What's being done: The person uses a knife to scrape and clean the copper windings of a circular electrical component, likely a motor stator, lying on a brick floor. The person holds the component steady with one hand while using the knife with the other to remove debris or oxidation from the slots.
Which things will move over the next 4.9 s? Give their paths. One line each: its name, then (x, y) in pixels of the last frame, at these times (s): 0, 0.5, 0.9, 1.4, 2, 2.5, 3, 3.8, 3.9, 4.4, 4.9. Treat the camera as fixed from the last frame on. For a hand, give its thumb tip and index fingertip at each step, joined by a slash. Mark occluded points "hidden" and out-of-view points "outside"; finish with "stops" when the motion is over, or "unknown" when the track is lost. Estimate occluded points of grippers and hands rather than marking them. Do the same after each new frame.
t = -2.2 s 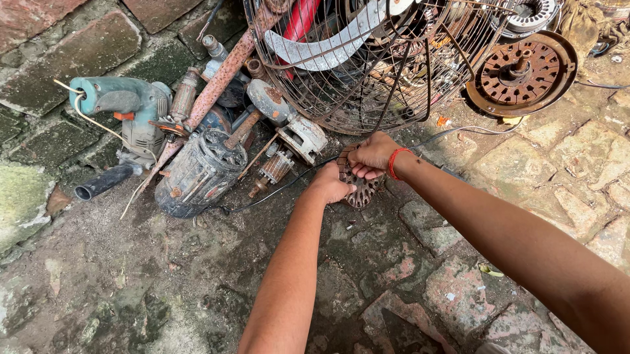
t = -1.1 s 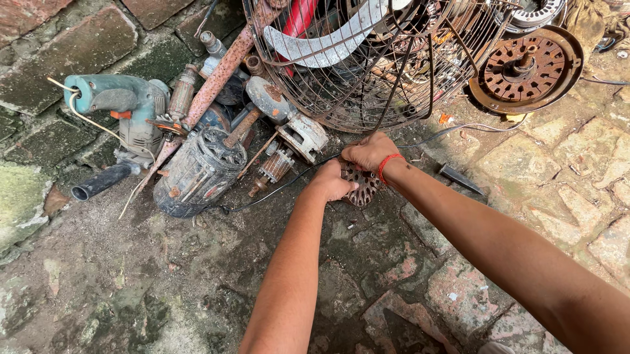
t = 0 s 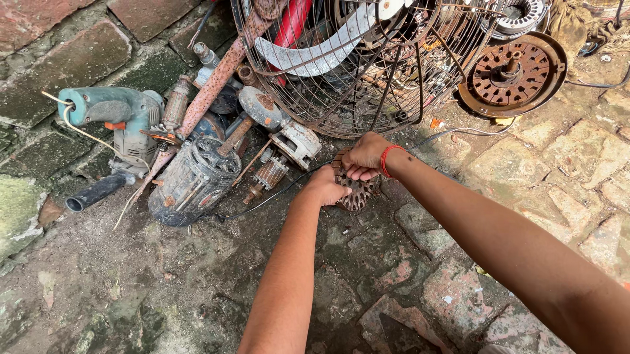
rusty slotted round motor stator: (354, 185) (355, 186) (353, 188) (354, 187) (354, 178) (352, 175) (346, 201) (358, 199) (358, 199) (358, 200) (363, 204)
left hand: (351, 192)/(333, 174) (351, 193)/(337, 178) (350, 192)/(336, 177) (351, 191)/(339, 179) (351, 191)/(335, 177) (351, 180)/(341, 175) (347, 181)/(337, 180) (363, 172)/(351, 171) (365, 170)/(352, 171) (369, 171)/(343, 163) (370, 155)/(356, 169)
right hand: (344, 162)/(346, 167) (343, 161)/(345, 166) (341, 163)/(345, 169) (338, 159)/(346, 169) (413, 129)/(413, 133) (424, 150)/(421, 147) (425, 163)/(428, 157) (365, 185)/(368, 190) (367, 183)/(365, 186) (404, 175)/(402, 160) (367, 194)/(383, 192)

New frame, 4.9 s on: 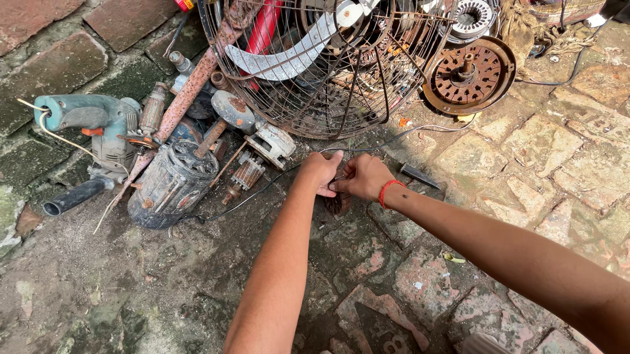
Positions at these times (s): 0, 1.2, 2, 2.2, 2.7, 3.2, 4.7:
rusty slotted round motor stator: (336, 199) (355, 181) stops
dark metal chisel-like blade: (419, 176) hidden hidden hidden (378, 156) (369, 157) (370, 163)
left hand: (340, 151)/(328, 166) (350, 164)/(336, 167) stops
right hand: (338, 188)/(353, 185) (377, 176)/(377, 171) (412, 177)/(404, 158) (429, 174)/(404, 161) (376, 158)/(374, 137) (365, 165)/(366, 148) (365, 175)/(368, 161)

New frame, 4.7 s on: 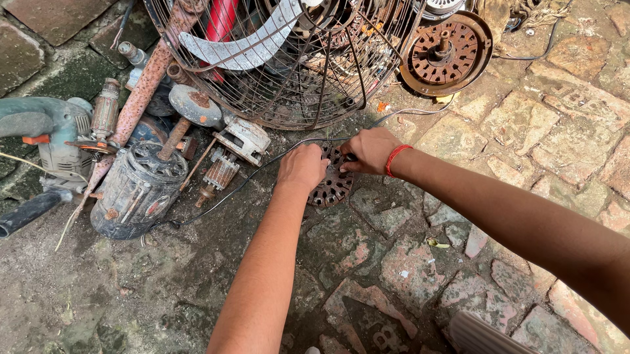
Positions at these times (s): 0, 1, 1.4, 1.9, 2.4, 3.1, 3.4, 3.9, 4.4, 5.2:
dark metal chisel-like blade: (348, 157) (338, 156) (333, 155) (334, 154) (333, 156) (335, 167) (338, 164) (347, 156) (352, 148) (344, 161)
right hand: (345, 170)/(346, 154) (337, 173)/(349, 157) (332, 170)/(337, 150) (329, 168)/(335, 149) (327, 170)/(334, 152) (331, 179)/(334, 163) (337, 175)/(343, 162) (338, 168)/(354, 157) (341, 157)/(360, 151) (340, 171)/(348, 155)

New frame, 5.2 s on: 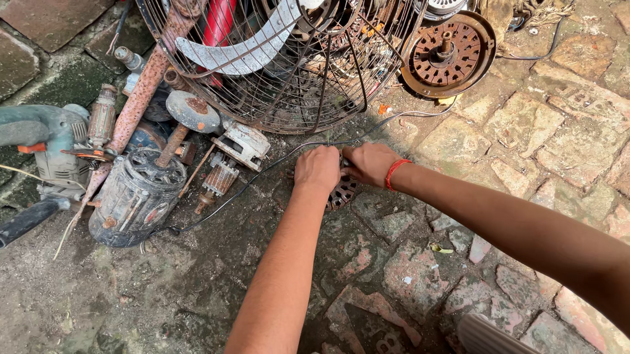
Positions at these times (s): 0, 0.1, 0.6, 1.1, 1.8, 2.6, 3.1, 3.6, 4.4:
rusty slotted round motor stator: (337, 186) (337, 185) (338, 182) (328, 178) (327, 179) (331, 179) (352, 163) (359, 172) (355, 173)
dark metal chisel-like blade: (345, 162) (348, 152) (350, 149) (357, 161) (345, 129) (357, 151) (400, 105) (385, 122) (382, 120)
left hand: (336, 170)/(329, 164) (330, 165)/(327, 162) (333, 161)/(325, 160) (317, 160)/(307, 162) (316, 156)/(307, 159) (324, 156)/(315, 159) (336, 138)/(333, 143) (355, 157)/(345, 153) (348, 160)/(341, 156)
right hand: (342, 173)/(350, 156) (342, 163)/(355, 152) (342, 159)/(357, 148) (346, 167)/(359, 158) (353, 147)/(366, 153) (366, 170)/(379, 170) (399, 122)/(410, 139) (387, 135)/(399, 150) (384, 132)/(398, 148)

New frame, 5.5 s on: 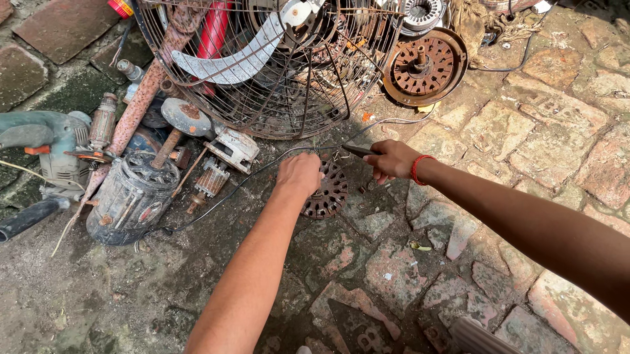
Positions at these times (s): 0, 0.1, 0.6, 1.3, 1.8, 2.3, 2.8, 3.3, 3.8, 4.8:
dark metal chisel-like blade: (360, 151) (358, 157) (353, 165) (341, 176) (339, 182) (337, 182) (349, 147) (368, 139) (364, 136) (363, 169)
left hand: (319, 177)/(310, 172) (319, 178)/(310, 173) (315, 179)/(310, 178) (314, 172)/(309, 181) (310, 175)/(306, 183) (308, 174)/(305, 183) (310, 174)/(307, 183) (310, 173)/(306, 179) (304, 178)/(302, 173) (311, 175)/(311, 161)
right hand: (367, 156)/(373, 166) (365, 161)/(370, 169) (361, 170)/(359, 173) (337, 190)/(336, 178) (335, 196)/(340, 183) (334, 195)/(340, 186) (340, 158)/(349, 159) (357, 152)/(371, 153) (357, 150)/(369, 152) (355, 182)/(362, 178)

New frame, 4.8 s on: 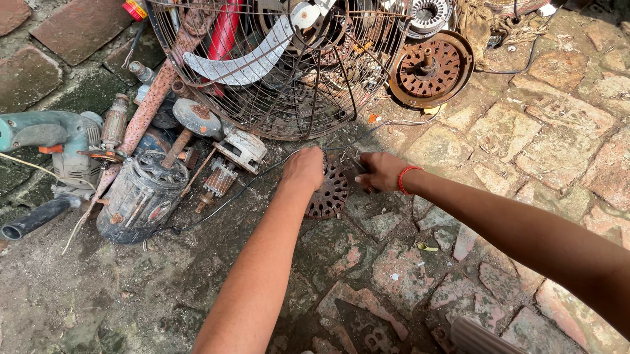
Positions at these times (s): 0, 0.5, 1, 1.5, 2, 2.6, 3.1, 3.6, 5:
dark metal chisel-like blade: (365, 167) (365, 202) (358, 173) (345, 173) (350, 160) (348, 153) (345, 170) (341, 155) (350, 164)
left hand: (314, 172)/(314, 159) (314, 176)/(315, 166) (319, 171)/(313, 168) (328, 168)/(317, 171) (310, 169)/(314, 166) (318, 168)/(317, 152) (327, 164)/(317, 156) (320, 171)/(318, 155) (319, 174)/(316, 148)
right hand: (357, 179)/(365, 176) (373, 207)/(377, 198) (361, 176)/(366, 180) (360, 183)/(357, 176) (358, 164)/(360, 159) (358, 164)/(359, 156) (354, 170)/(358, 166) (352, 161)/(358, 160) (354, 170)/(361, 168)

